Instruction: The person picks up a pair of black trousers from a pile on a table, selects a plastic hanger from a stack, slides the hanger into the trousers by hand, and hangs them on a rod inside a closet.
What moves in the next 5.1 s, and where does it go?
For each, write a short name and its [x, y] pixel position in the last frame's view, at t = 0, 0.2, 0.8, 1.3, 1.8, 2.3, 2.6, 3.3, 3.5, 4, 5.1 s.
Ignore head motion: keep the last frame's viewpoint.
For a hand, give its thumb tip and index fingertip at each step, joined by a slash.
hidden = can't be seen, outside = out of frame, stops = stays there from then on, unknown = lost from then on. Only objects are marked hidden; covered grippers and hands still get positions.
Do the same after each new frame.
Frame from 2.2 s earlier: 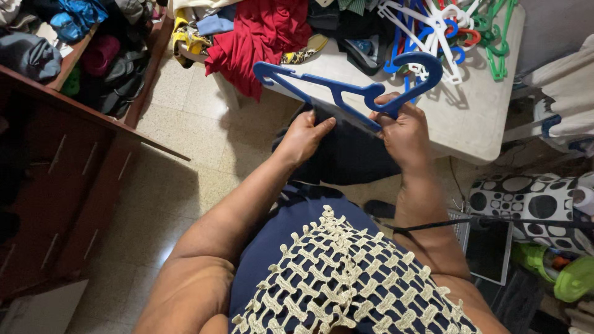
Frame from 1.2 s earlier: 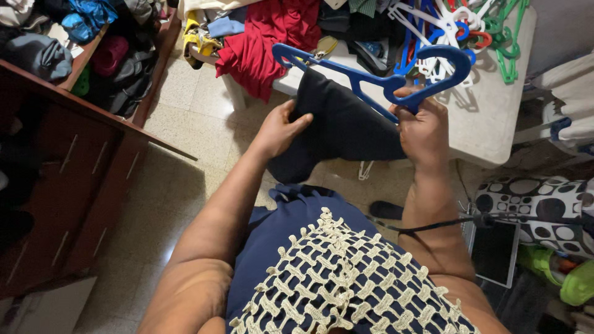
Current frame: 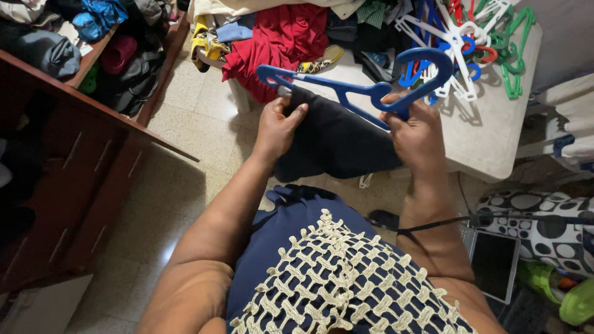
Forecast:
blue plastic hanger: [376, 93] [375, 92] [381, 93] [376, 70] [368, 64] [344, 63] [312, 56] [209, 6] outside outside outside
black trousers: [336, 139] [338, 137] [358, 141] [364, 128] [364, 120] [339, 126] [296, 120] [204, 87] [189, 80] [166, 58] outside
left hand: [306, 107]/[300, 112] [300, 100]/[298, 94] [347, 102]/[330, 95] [328, 90]/[308, 93] [316, 89]/[301, 99] [291, 83]/[273, 87] [256, 65]/[237, 64] [146, 37]/[80, 11] [134, 33]/[82, 6] outside outside
right hand: [389, 116]/[383, 102] [386, 112]/[381, 98] [394, 105]/[391, 92] [420, 107]/[423, 103] [422, 96]/[430, 99] [456, 77]/[461, 74] [373, 84]/[383, 70] [280, 57]/[292, 64] [260, 47]/[271, 57] [227, 47]/[223, 43] outside

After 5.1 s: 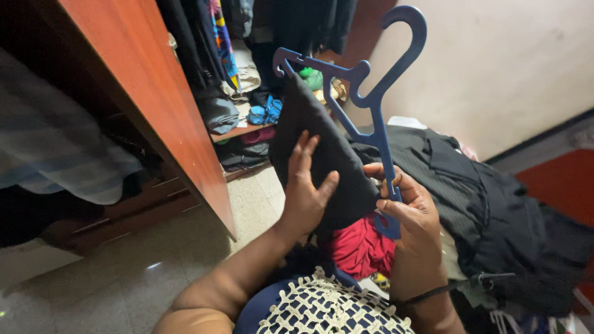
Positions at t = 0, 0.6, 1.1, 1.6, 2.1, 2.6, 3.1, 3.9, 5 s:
blue plastic hanger: [360, 102] [326, 51] [312, 30] [318, 15] [363, 26] [389, 25] outside outside outside
black trousers: [320, 153] [285, 100] [271, 74] [274, 58] [319, 58] [342, 45] outside outside outside
left hand: [335, 175]/[313, 138] [322, 151]/[305, 111] [305, 132]/[293, 90] [318, 110]/[303, 73] [366, 96]/[360, 64] [383, 65]/[382, 60] [380, 13]/[381, 12] outside outside
right hand: [376, 207]/[371, 173] [336, 151]/[339, 131] [313, 127]/[318, 106] [325, 106]/[332, 96] [368, 111]/[370, 98] [386, 103]/[388, 90] [375, 58]/[381, 45] outside outside

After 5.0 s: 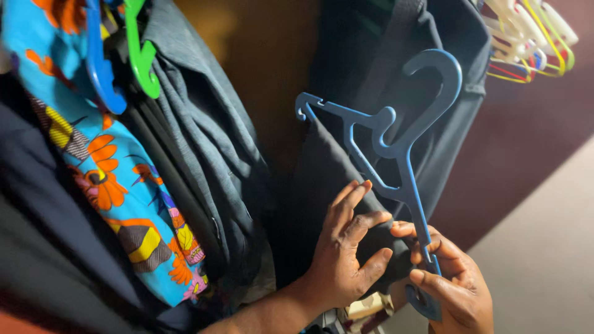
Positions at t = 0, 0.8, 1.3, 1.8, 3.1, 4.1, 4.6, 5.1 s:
blue plastic hanger: [388, 151] [376, 85] [375, 17] outside outside outside outside outside
black trousers: [320, 195] [315, 146] [311, 94] [290, 68] [291, 27] [282, 45] [299, 62] [268, 101]
left hand: [388, 254]/[386, 214] [390, 208]/[376, 154] [370, 158]/[350, 96] [339, 125]/[314, 70] [330, 87]/[319, 36] [331, 98]/[309, 49] [308, 113]/[300, 67] [258, 127]/[213, 76]
right hand: [412, 277]/[419, 262] [406, 207]/[408, 190] [384, 151]/[390, 134] [343, 105]/[346, 91] [329, 56]/[328, 46] [323, 75]/[315, 38] [309, 82]/[328, 29] [272, 88]/[282, 24]

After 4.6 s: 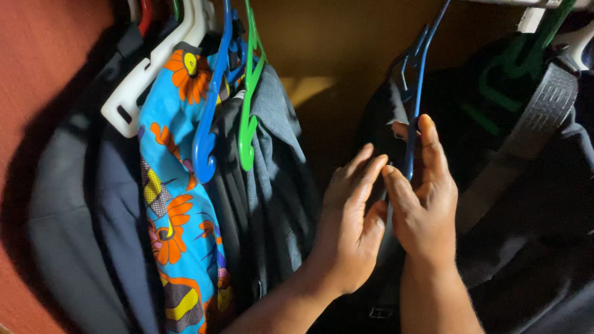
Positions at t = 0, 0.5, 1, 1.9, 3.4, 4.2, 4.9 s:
blue plastic hanger: [416, 67] [357, 59] [284, 53] [212, 66] hidden hidden hidden
black trousers: [381, 148] [337, 182] [289, 188] [243, 231] [276, 184] [280, 193] [283, 198]
bunch of floral and dark clothes on hangers: [186, 209] [186, 209] [198, 202] [194, 206] [196, 226] [197, 228] [194, 232]
left hand: [380, 206]/[381, 156] [316, 219]/[282, 160] [287, 211]/[238, 144] [256, 214]/[217, 150] [307, 242]/[285, 196] [302, 254]/[289, 213] [295, 256]/[280, 224]
right hand: [388, 169]/[422, 119] [345, 169]/[371, 109] [285, 163]/[301, 101] [204, 154]/[231, 88] [306, 230]/[287, 189] [281, 239]/[279, 217] [307, 208]/[311, 186]

